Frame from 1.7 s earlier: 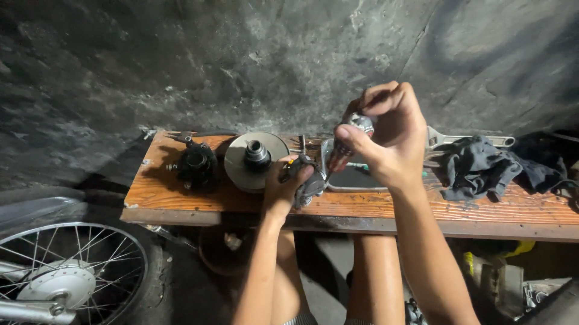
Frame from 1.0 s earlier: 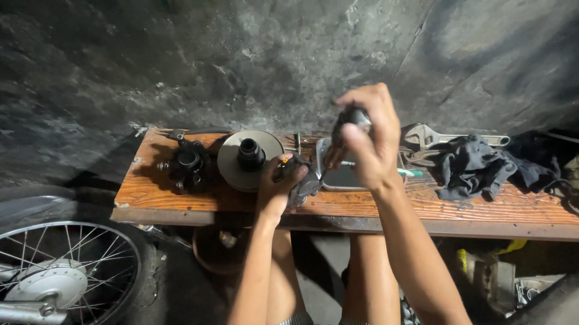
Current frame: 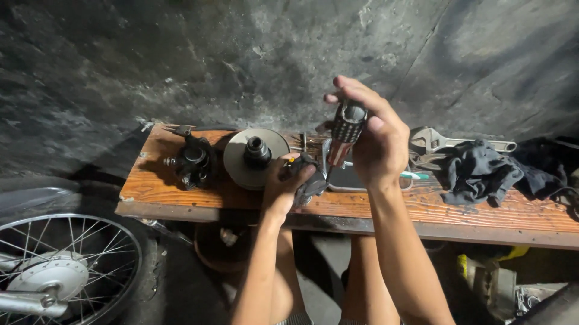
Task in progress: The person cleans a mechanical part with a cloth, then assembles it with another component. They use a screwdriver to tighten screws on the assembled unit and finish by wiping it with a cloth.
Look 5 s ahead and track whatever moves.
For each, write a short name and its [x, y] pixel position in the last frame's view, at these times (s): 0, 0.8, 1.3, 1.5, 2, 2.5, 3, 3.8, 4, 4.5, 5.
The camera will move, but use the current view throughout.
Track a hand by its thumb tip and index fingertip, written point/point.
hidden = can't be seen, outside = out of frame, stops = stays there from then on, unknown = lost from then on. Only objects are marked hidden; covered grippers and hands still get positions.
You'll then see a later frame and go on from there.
screwdriver with stars-and-stripes handle: [344, 134] [345, 138] [347, 144] [348, 136] [343, 144] [339, 143] [347, 144] [346, 143] [349, 139] [368, 137] [304, 143]
left hand: [316, 162]/[301, 151] [312, 165]/[299, 154] [310, 166]/[303, 158] [310, 169]/[302, 158] [309, 168]/[303, 158] [311, 169]/[303, 161] [310, 171]/[298, 158] [307, 170]/[296, 160] [315, 201]/[295, 158] [324, 202]/[287, 169] [324, 200]/[286, 171]
right hand: [371, 122]/[343, 94] [336, 125]/[350, 101] [341, 130]/[360, 114] [365, 117]/[360, 102] [363, 121]/[349, 116] [326, 130]/[353, 119] [349, 132]/[359, 110] [338, 141]/[364, 111] [351, 136]/[368, 102] [382, 151]/[430, 95] [307, 153]/[322, 110]

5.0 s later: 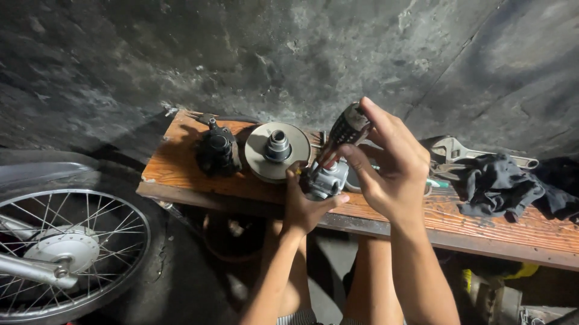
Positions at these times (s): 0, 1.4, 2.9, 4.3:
screwdriver with stars-and-stripes handle: [342, 135] [325, 122] [353, 146] [355, 143]
left hand: [345, 196]/[308, 164] [329, 201]/[309, 158] [347, 189]/[311, 159] [345, 190]/[321, 165]
right hand: [343, 145]/[364, 104] [344, 125]/[337, 93] [341, 124]/[352, 114] [335, 138]/[350, 112]

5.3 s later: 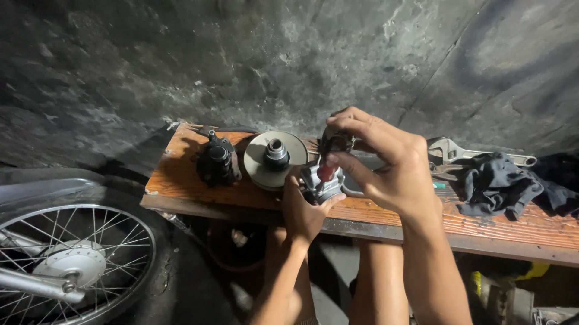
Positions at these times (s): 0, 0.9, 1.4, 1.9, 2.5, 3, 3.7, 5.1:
screwdriver with stars-and-stripes handle: [331, 155] [352, 163] [539, 148] [471, 171] [473, 160] stops
silver carburetor with yellow knob: [321, 182] [321, 183] [321, 179] [321, 181] [404, 130] [398, 115] [393, 121] [403, 100]
gray cloth: [498, 186] [498, 186] [498, 186] [498, 186] [492, 179] [425, 124] [412, 125] [433, 108]
left hand: [345, 195]/[308, 169] [344, 194]/[305, 174] [341, 201]/[301, 161] [341, 201]/[309, 173] [414, 140]/[397, 112] [390, 111]/[397, 113] [382, 135]/[384, 111] [420, 122]/[387, 75]
right hand: [327, 156]/[333, 128] [318, 171]/[360, 138] outside [446, 194]/[469, 183] [503, 186]/[506, 176] [429, 113]/[442, 96] [424, 119]/[429, 92] [398, 136]/[399, 114]

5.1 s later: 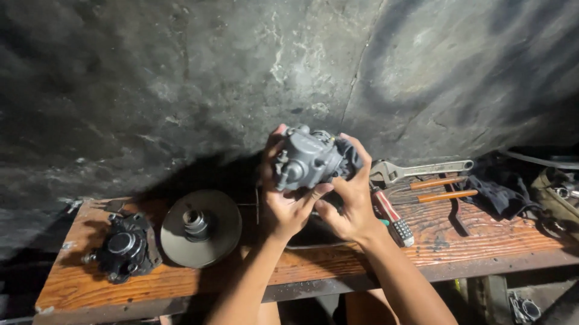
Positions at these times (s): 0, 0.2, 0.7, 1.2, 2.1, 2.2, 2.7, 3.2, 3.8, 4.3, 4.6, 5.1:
silver carburetor with yellow knob: [308, 161] [311, 165] [311, 181] [304, 192] [289, 174] [291, 178] [334, 201] [341, 199] [301, 179] [292, 184] [285, 174] [245, 181]
gray cloth: [347, 158] [352, 160] [352, 175] [366, 239] [364, 188] [385, 164] [342, 159] [370, 155] [353, 164] [352, 187] [383, 175] [332, 184]
left hand: [334, 182]/[282, 136] [331, 198]/[290, 144] [311, 212]/[296, 135] [303, 227]/[304, 160] [307, 197]/[286, 139] [302, 207]/[287, 149] [338, 225]/[345, 164] [354, 234]/[330, 174] [322, 189]/[296, 157] [307, 190]/[309, 170] [304, 203]/[291, 161] [286, 160]/[266, 151]
right hand: [315, 200]/[312, 170] [319, 185]/[320, 177] [330, 186]/[332, 194] [344, 227]/[338, 223] [374, 162]/[365, 152] [401, 147]/[396, 153] [348, 154]/[345, 164] [392, 161]/[377, 157] [334, 193]/[337, 187] [340, 207]/[348, 217] [392, 198]/[393, 168] [343, 194]/[340, 182]

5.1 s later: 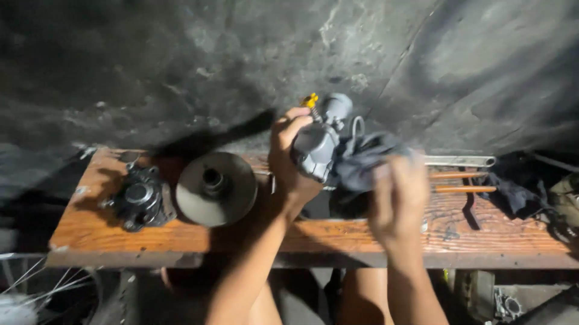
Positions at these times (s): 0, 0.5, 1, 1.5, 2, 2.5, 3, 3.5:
silver carburetor with yellow knob: [318, 140] [205, 222] [193, 166] [203, 168] [193, 165] [186, 161] [151, 172] [151, 172]
gray cloth: [371, 161] [304, 187] [269, 152] [265, 156] [248, 151] [242, 149] [238, 138] [211, 161]
round metal pulley with hub: [216, 188] [216, 188] [223, 186] [219, 191] [208, 195] [207, 196] [193, 207] [193, 207]
left hand: [327, 130]/[309, 118] [274, 232]/[231, 158] [231, 200]/[213, 167] [217, 191]/[213, 165] [222, 189]/[198, 167] [223, 192]/[190, 169] [209, 201]/[178, 178] [151, 215]/[123, 192]
right hand: [382, 172]/[379, 159] [290, 247]/[299, 170] [240, 167]/[267, 144] [243, 177]/[270, 160] [239, 175]/[253, 153] [234, 173]/[242, 149] [240, 162]/[242, 133] [204, 177]/[217, 168]

